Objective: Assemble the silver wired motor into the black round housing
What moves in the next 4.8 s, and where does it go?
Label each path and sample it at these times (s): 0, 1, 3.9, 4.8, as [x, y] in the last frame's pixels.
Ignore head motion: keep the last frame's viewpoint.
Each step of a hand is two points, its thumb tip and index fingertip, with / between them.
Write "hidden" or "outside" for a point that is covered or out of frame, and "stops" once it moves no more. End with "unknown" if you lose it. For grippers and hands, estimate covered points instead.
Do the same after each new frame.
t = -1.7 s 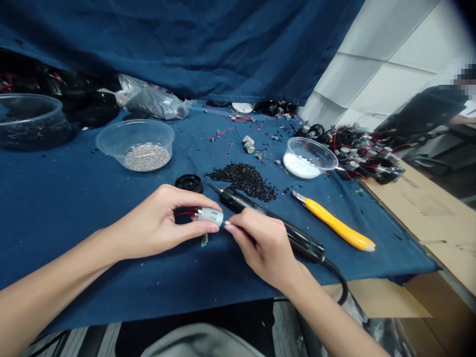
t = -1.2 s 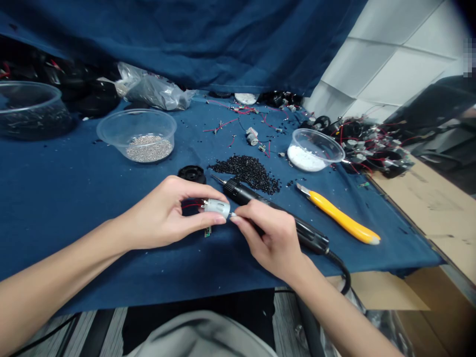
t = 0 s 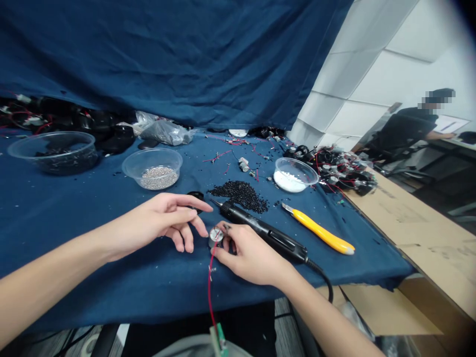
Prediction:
silver wired motor: [216, 235] [208, 237] [184, 252] hidden
left hand: [206, 212]/[214, 213] [216, 242]/[217, 235] [189, 262]/[199, 214] [180, 314]/[219, 231]
right hand: [215, 251]/[214, 246] [220, 245]/[217, 246] [244, 269]/[222, 243] [231, 297]/[221, 266]

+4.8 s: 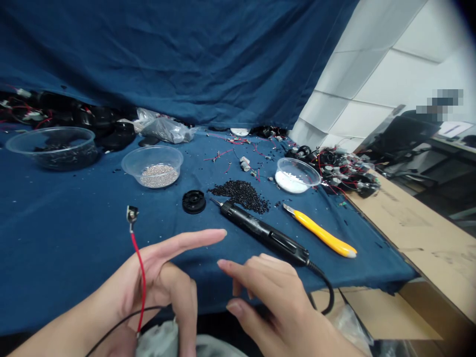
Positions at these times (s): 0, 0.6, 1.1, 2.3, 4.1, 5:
silver wired motor: hidden [209, 257] [211, 254] [212, 255] [175, 256] [181, 257]
left hand: [177, 321]/[219, 232] [213, 266]/[214, 244] [188, 271]/[212, 240] [200, 264]/[205, 249] [185, 263]/[186, 252] [191, 268]/[191, 252]
right hand: [231, 301]/[221, 268] [213, 267]/[212, 244] [210, 262]/[210, 238] [194, 262]/[204, 228] outside/[226, 352] outside/[234, 321]

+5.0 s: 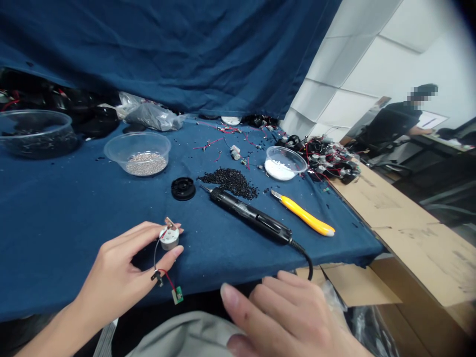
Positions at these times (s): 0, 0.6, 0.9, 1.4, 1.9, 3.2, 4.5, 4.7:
silver wired motor: [170, 238] [194, 239] [196, 239] [192, 237] [195, 239] [212, 237] [174, 236] [175, 256]
left hand: [179, 248]/[180, 234] [180, 248]/[197, 218] [183, 245]/[199, 216] [181, 241]/[196, 208] [182, 243]/[198, 214] [186, 255]/[195, 258] [167, 238]/[179, 229] [182, 254]/[188, 244]
right hand: [230, 327]/[217, 287] [191, 245]/[200, 242] [196, 244]/[200, 239] [197, 240]/[200, 242] [198, 240]/[204, 237] [205, 226]/[216, 253] [248, 235]/[251, 240] [297, 212]/[299, 202]

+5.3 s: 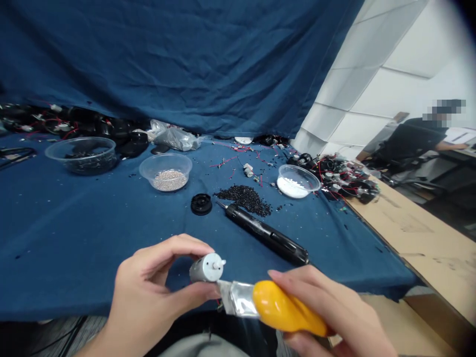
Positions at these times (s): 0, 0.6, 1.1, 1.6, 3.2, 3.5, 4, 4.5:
silver wired motor: [208, 269] [208, 272] [215, 299] [208, 278] [203, 279] [201, 295] [201, 289] [206, 288]
yellow utility knife: [281, 308] [276, 295] [275, 273] [279, 304] [278, 310] [283, 287] [277, 321] [272, 329]
left hand: [218, 277]/[212, 260] [215, 285]/[211, 264] [225, 316]/[220, 283] [218, 291]/[215, 269] [216, 288]/[207, 266] [204, 312]/[207, 278] [205, 309]/[208, 277] [209, 303]/[212, 282]
right hand: [288, 331]/[277, 281] [280, 315]/[267, 272] [274, 287]/[267, 254] [281, 329]/[275, 284] [274, 335]/[263, 286] [285, 311]/[275, 273] [280, 348]/[267, 294] [274, 353]/[264, 296]

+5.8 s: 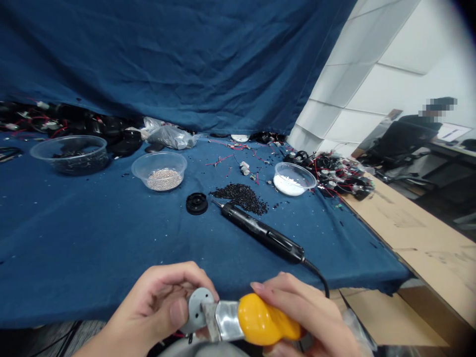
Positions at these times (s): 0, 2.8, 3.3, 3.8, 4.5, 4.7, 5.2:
silver wired motor: [199, 308] [209, 244] [209, 243] stops
yellow utility knife: [260, 320] [304, 227] stops
left hand: [187, 299]/[208, 304] [204, 249]/[221, 216] [199, 253]/[214, 222] [201, 253]/[210, 220] [196, 252]/[207, 218] [197, 250]/[208, 218] [197, 247]/[209, 216]
right hand: [263, 351]/[256, 293] [208, 255]/[209, 250] [211, 252]/[212, 252] [210, 247]/[212, 243] [201, 244]/[211, 223] [204, 243]/[211, 218] [207, 240]/[213, 221]

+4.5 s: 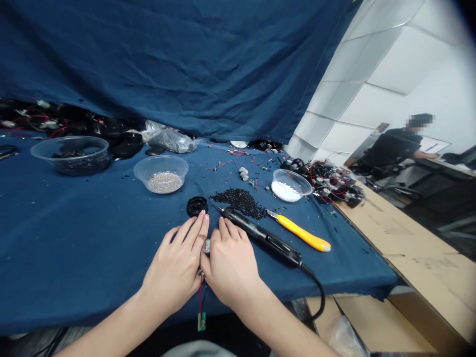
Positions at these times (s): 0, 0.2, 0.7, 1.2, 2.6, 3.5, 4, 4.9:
silver wired motor: [207, 246] [208, 245] [208, 244] [206, 247] [210, 249] [225, 230] [222, 224] [217, 240]
left hand: [198, 255]/[209, 222] [199, 253]/[210, 221] [199, 250]/[211, 220] [200, 248]/[209, 218] [204, 252]/[213, 222] [224, 241]/[228, 221] [220, 231]/[224, 220] [211, 248]/[218, 232]
right hand: [203, 247]/[213, 226] [206, 246]/[212, 221] [209, 243]/[214, 225] [208, 247]/[213, 235] [206, 250]/[209, 222] [239, 208]/[203, 210] [231, 207]/[209, 210] [207, 242]/[214, 227]

